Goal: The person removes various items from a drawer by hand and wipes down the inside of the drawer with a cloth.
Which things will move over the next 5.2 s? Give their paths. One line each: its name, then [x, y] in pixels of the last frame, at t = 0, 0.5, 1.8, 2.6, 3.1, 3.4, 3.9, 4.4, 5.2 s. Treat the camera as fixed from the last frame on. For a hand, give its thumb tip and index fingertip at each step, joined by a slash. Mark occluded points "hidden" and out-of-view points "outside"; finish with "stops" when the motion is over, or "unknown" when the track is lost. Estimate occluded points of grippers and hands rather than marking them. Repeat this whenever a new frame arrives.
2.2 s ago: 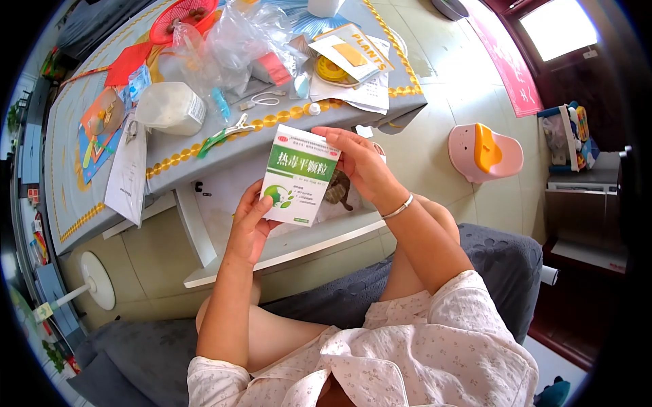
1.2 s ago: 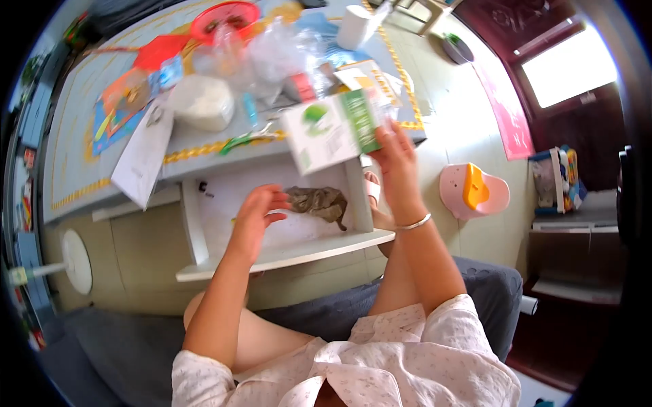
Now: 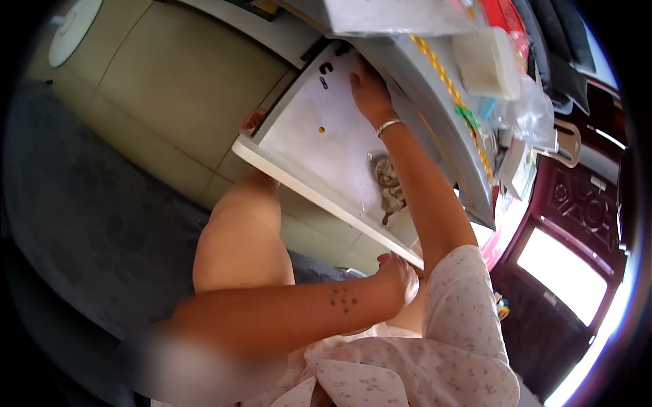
bunch of small black plastic parts: [327, 71] [324, 76] [344, 108] [339, 117] [340, 104] [334, 105] [342, 85] [350, 105] [336, 92]
left hand: [381, 296]/[388, 285] [388, 287]/[399, 272] [383, 291]/[391, 273] [381, 286]/[392, 269] [382, 284]/[391, 270] [385, 283]/[393, 269] [383, 283]/[391, 269] [388, 281]/[393, 267] [387, 282]/[395, 274]
right hand: [352, 74]/[356, 58] [345, 77]/[336, 61] [339, 95]/[337, 97] [333, 106]/[333, 112] [327, 108]/[331, 108] [323, 109]/[327, 109] [332, 86]/[335, 84] [342, 92]/[338, 96] [329, 77]/[331, 84]

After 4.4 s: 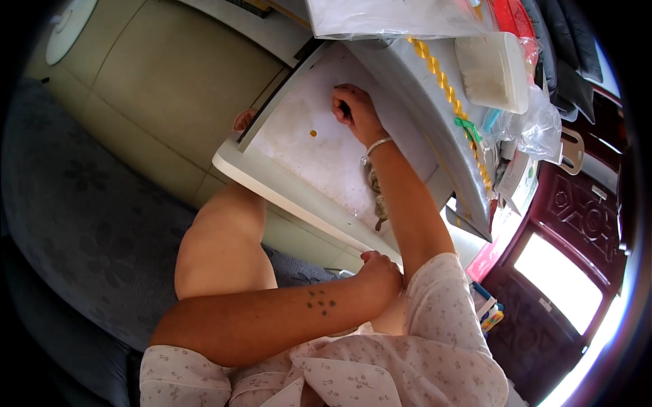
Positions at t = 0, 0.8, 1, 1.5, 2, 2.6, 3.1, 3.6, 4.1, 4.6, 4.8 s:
bunch of small black plastic parts: [344, 108] [329, 95] [366, 148] [455, 280] [463, 306] [468, 308] [468, 307] [468, 311] [466, 306] stops
left hand: [374, 295]/[380, 280] [373, 296]/[382, 287] [378, 303]/[380, 294] [434, 312]/[435, 312] [454, 314]/[460, 308] [470, 312]/[459, 318] [465, 316]/[462, 310] [458, 316]/[467, 310] [454, 320]/[461, 318] [466, 308]/[460, 308] [469, 309]/[462, 308]
right hand: [335, 95]/[332, 99] [321, 79]/[323, 86] [368, 138]/[365, 137] [475, 267]/[476, 253] [480, 295]/[489, 280] [482, 299]/[492, 284] [480, 298]/[492, 285] [480, 301]/[494, 287] [477, 298]/[490, 284] stops

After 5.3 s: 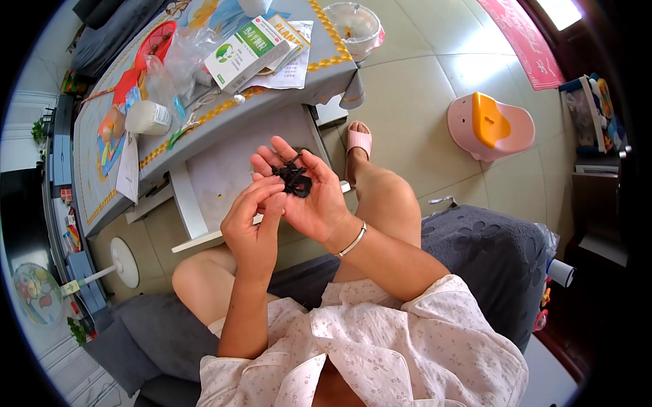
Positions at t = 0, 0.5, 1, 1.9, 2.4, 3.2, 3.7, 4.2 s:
bunch of small black plastic parts: [293, 179] [319, 166] [338, 165] [335, 170] [331, 171] [327, 193] [373, 259] [460, 233]
left hand: [280, 194]/[278, 187] [255, 206]/[263, 203] [275, 212]/[284, 210] [320, 186]/[320, 168] [312, 200]/[308, 180] [222, 286]/[216, 275] [257, 290]/[254, 278] [268, 276]/[270, 268]
right hand: [303, 154]/[275, 140] [330, 135]/[311, 132] [348, 131]/[326, 123] [353, 128]/[309, 107] [351, 127]/[307, 109] [326, 175]/[307, 140] [374, 230]/[359, 207] [465, 197]/[452, 180]

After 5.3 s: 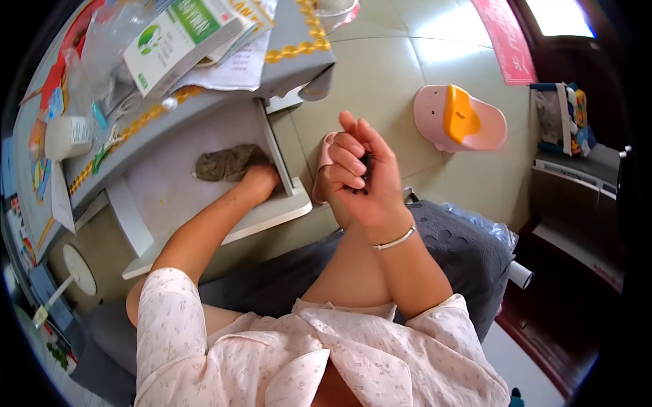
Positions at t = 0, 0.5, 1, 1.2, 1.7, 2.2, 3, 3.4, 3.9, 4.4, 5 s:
bunch of small black plastic parts: [366, 171] [348, 178] [341, 202] [338, 197] [355, 207] [370, 216] [386, 366] [378, 370] [378, 370] [378, 386] [373, 384]
left hand: [272, 182]/[272, 179] [258, 195]/[259, 179] [288, 200]/[269, 175] [319, 185]/[308, 158] [266, 244]/[263, 226] [247, 346]/[243, 334] [367, 381]/[366, 381] [351, 381]/[355, 387] [351, 386]/[354, 395] [355, 382]/[361, 392] [356, 385]/[365, 395]
right hand: [364, 122]/[346, 116] [371, 130]/[325, 112] [366, 145]/[304, 133] [356, 143]/[297, 137] [361, 122]/[354, 156] [398, 195]/[395, 191] [413, 351]/[397, 356] [406, 352]/[387, 359] [403, 352]/[383, 358] [391, 383]/[375, 373] [386, 377]/[374, 373]

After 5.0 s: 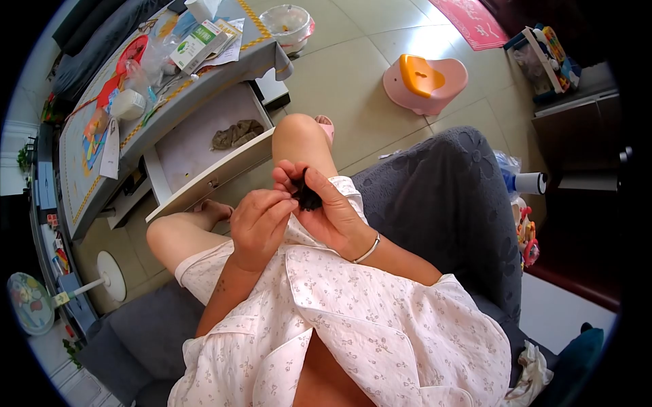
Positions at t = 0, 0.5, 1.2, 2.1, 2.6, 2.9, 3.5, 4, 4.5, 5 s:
bunch of small black plastic parts: [307, 196] [303, 196] [303, 195] [308, 196] [308, 192] [307, 191] [297, 186] [299, 186] [297, 178] [312, 185]
left hand: [292, 206]/[292, 199] [298, 201]/[281, 189] [287, 197]/[277, 182] [256, 183]/[256, 172] [302, 206]/[297, 199] [279, 188]/[279, 193] [275, 189]/[271, 191] [252, 179]/[265, 171] [256, 181]/[267, 173] [258, 188]/[259, 181]
right hand: [311, 173]/[294, 163] [312, 172]/[288, 162] [310, 172]/[293, 165] [318, 160]/[287, 158] [320, 160]/[287, 156] [314, 163]/[288, 158] [292, 170]/[281, 169] [295, 167]/[284, 167] [294, 172]/[286, 169] [323, 152]/[291, 155]

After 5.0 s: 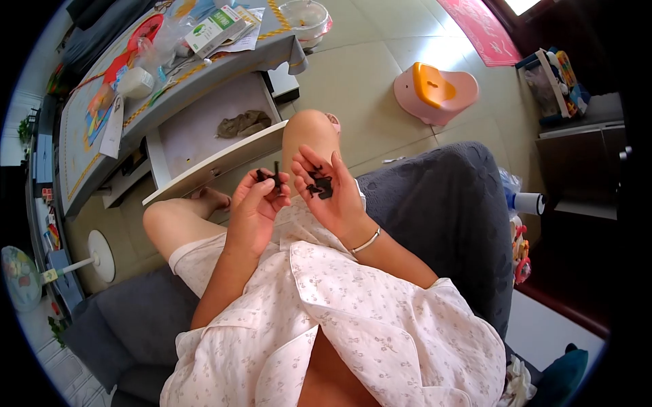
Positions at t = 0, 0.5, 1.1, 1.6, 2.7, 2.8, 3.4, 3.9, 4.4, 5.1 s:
bunch of small black plastic parts: [320, 184] [317, 188] [317, 192] [299, 198] hidden hidden [266, 29] stops
crumpled brown cloth: [243, 124] [243, 124] [243, 124] [243, 124] [243, 124] [243, 124] [243, 124] [243, 124] [225, 128] [179, 132]
left hand: [268, 182]/[269, 175] [308, 200]/[300, 191] [290, 183]/[290, 193] [292, 189]/[289, 186] [185, 115]/[183, 108] [186, 115]/[185, 110] [167, 112]/[170, 109] [191, 122]/[193, 122] [198, 157]/[195, 154] [187, 180]/[188, 168]
right hand: [337, 152]/[304, 152] [341, 153]/[304, 144] [337, 162]/[302, 151] [306, 178]/[285, 172] [263, 8]/[268, 17] [259, 14]/[266, 19] [262, 9]/[266, 8] [229, 81]/[225, 79] [228, 126]/[222, 123] [178, 132]/[172, 129]

